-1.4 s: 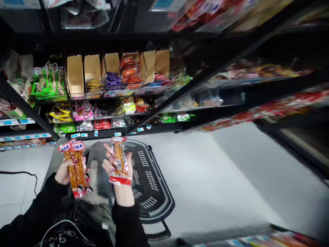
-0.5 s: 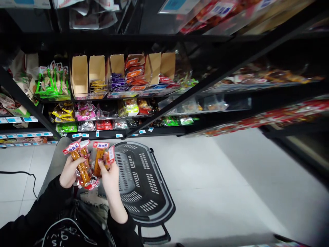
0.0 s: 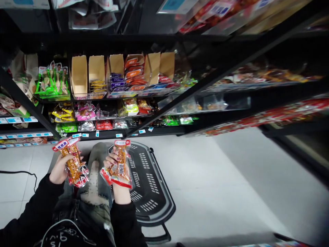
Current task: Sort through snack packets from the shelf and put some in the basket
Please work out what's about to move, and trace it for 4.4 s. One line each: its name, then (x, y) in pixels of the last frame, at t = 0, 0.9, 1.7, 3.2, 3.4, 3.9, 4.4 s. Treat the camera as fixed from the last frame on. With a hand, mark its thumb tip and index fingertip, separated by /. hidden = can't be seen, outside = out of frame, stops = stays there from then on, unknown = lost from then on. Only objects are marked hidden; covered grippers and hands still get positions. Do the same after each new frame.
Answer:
bunch of orange snack packets: (72, 163) (85, 172) (86, 169) (86, 165) (89, 163) (72, 163) (84, 161)
bunch of orange snack packets: (120, 164) (105, 155) (92, 166) (100, 159) (100, 156) (116, 174) (106, 163)
left hand: (75, 156)/(76, 150) (90, 164)/(90, 156) (86, 153)/(86, 150) (83, 150)/(85, 144) (87, 152)/(89, 146) (72, 146)/(79, 144) (86, 154)/(83, 141)
right hand: (120, 156)/(119, 151) (98, 156)/(99, 151) (87, 171)/(89, 157) (87, 162)/(95, 152) (84, 165)/(92, 153) (122, 167)/(113, 158) (98, 165)/(103, 155)

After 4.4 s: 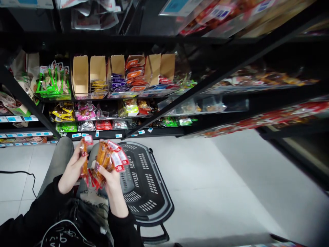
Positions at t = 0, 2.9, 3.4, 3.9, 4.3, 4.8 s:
right hand: (98, 165)/(103, 154) outside outside unknown

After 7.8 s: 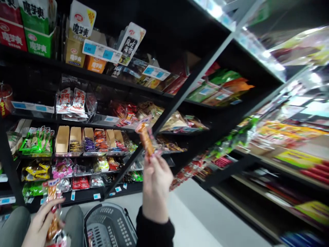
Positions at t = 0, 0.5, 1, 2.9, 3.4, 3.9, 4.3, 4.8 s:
orange snack packets with red ends: (53, 214) (56, 213) (51, 227) hidden hidden (52, 224) (59, 222) (44, 213)
orange snack stick packet: (147, 139) (65, 219) (58, 223) hidden hidden hidden hidden hidden
orange snack stick packet: hidden hidden hidden hidden hidden (121, 153) (66, 212) (78, 217)
left hand: (60, 207)/(63, 199) (54, 206)/(62, 197) (49, 210)/(59, 216) unknown
right hand: (148, 154)/(153, 156) outside (66, 228)/(65, 239) (129, 112)/(129, 112) (126, 114)/(136, 112) (123, 161)/(126, 153) (67, 228)/(70, 208) (85, 217)/(77, 212)

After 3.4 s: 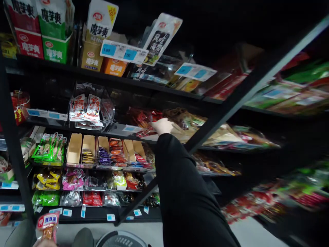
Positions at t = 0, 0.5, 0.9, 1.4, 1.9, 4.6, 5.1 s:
orange snack stick packet: hidden (146, 177) outside outside outside hidden hidden
right hand: (148, 123)/(161, 122) (150, 189)/(153, 178) outside outside (73, 211)/(77, 232) unknown

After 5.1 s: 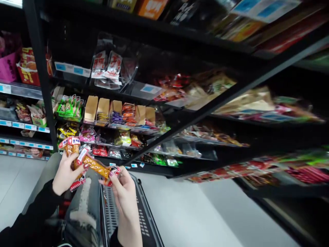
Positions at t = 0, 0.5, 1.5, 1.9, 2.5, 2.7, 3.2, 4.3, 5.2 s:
orange snack packets with red ends: (73, 162) (63, 186) (71, 168) (76, 161) (81, 157) (79, 156) (78, 160) (85, 163) (83, 164)
orange snack stick packet: (98, 167) (85, 179) (78, 168) (83, 161) hidden hidden hidden hidden hidden
orange snack stick packet: hidden hidden hidden hidden (103, 162) (120, 164) (124, 165) (112, 159) hidden
left hand: (83, 163)/(82, 156) (65, 168)/(70, 173) (80, 168)/(79, 159) (84, 161)/(81, 151) (81, 150)/(88, 151) (78, 147)/(84, 149) (77, 152)/(83, 152) (89, 165)/(70, 141) (86, 167)/(87, 156)
right hand: (110, 171)/(113, 175) (98, 187)/(101, 185) (82, 184)/(78, 176) (82, 175)/(86, 166) (106, 166)/(101, 164) (123, 167)/(116, 166) (127, 171)/(119, 165) (106, 165)/(109, 163) (91, 171)/(90, 158)

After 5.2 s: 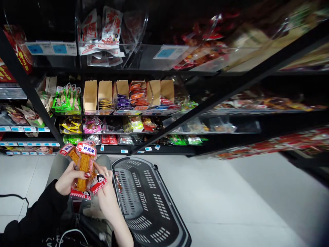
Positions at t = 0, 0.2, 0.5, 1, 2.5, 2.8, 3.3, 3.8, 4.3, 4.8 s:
orange snack packets with red ends: (84, 171) (86, 172) (89, 174) (87, 172) (87, 184) (87, 184) (84, 181) (73, 173) (71, 177) (77, 183)
orange snack stick packet: hidden hidden hidden hidden hidden hidden hidden (99, 169) (112, 166) (94, 173)
left hand: (87, 175)/(88, 160) (91, 175)/(94, 161) (96, 171)/(94, 166) (90, 161)/(91, 162) (84, 171)/(88, 170) (84, 174)/(86, 171) (90, 170)/(90, 170) (77, 160)/(79, 160) (71, 162)/(74, 162) (86, 175)/(89, 170)
right hand: (95, 178)/(91, 162) (114, 177)/(106, 167) (93, 178)/(97, 170) (103, 177)/(108, 175) (102, 169)/(106, 163) (102, 169)/(100, 168) (89, 184)/(90, 181) (97, 176)/(97, 174) (110, 170)/(111, 175) (97, 175)/(92, 179)

